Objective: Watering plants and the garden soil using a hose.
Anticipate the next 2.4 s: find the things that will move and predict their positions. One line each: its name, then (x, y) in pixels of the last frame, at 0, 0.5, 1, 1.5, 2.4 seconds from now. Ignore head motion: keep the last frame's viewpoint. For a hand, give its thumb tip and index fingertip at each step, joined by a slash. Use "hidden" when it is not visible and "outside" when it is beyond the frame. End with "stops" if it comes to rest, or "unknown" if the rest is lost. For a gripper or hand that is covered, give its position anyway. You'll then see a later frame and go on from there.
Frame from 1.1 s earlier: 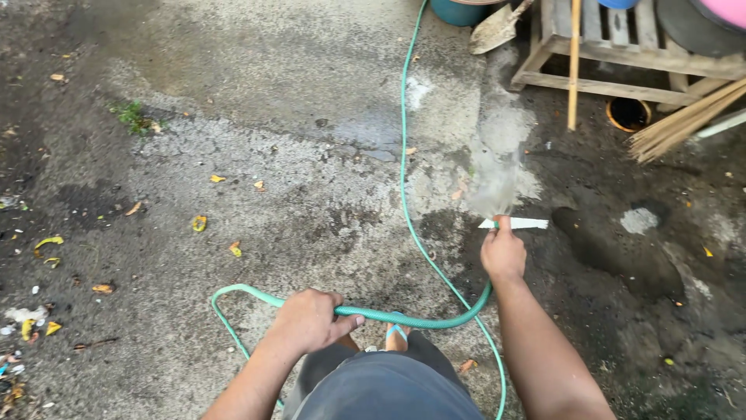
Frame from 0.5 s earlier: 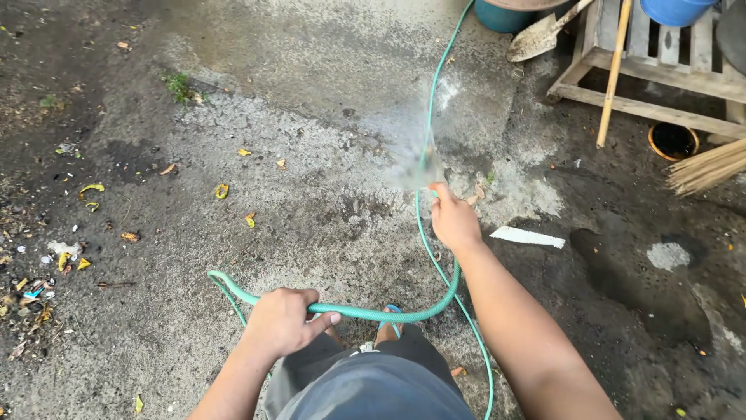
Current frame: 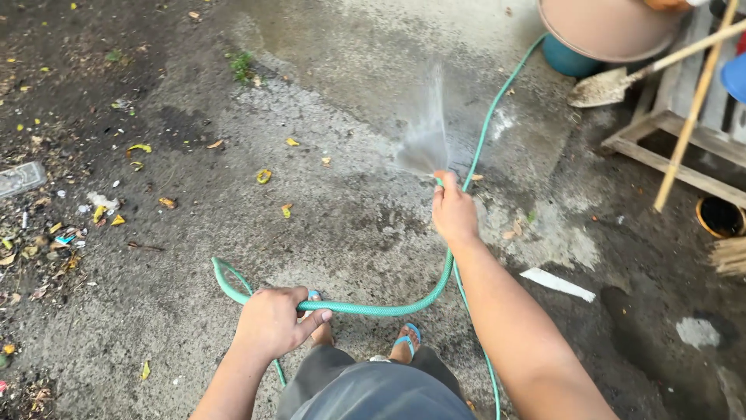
green garden hose: (385, 310) (283, 262) (247, 257) (299, 272) (349, 412)
left hand: (328, 314)/(302, 313) (228, 272)/(192, 279) (199, 270)/(166, 277) (241, 261)/(209, 257) (307, 366)/(286, 339)
right hand: (440, 189)/(437, 178) (339, 135)/(336, 128) (289, 121)/(284, 110) (395, 181)/(395, 173) (483, 389)/(487, 381)

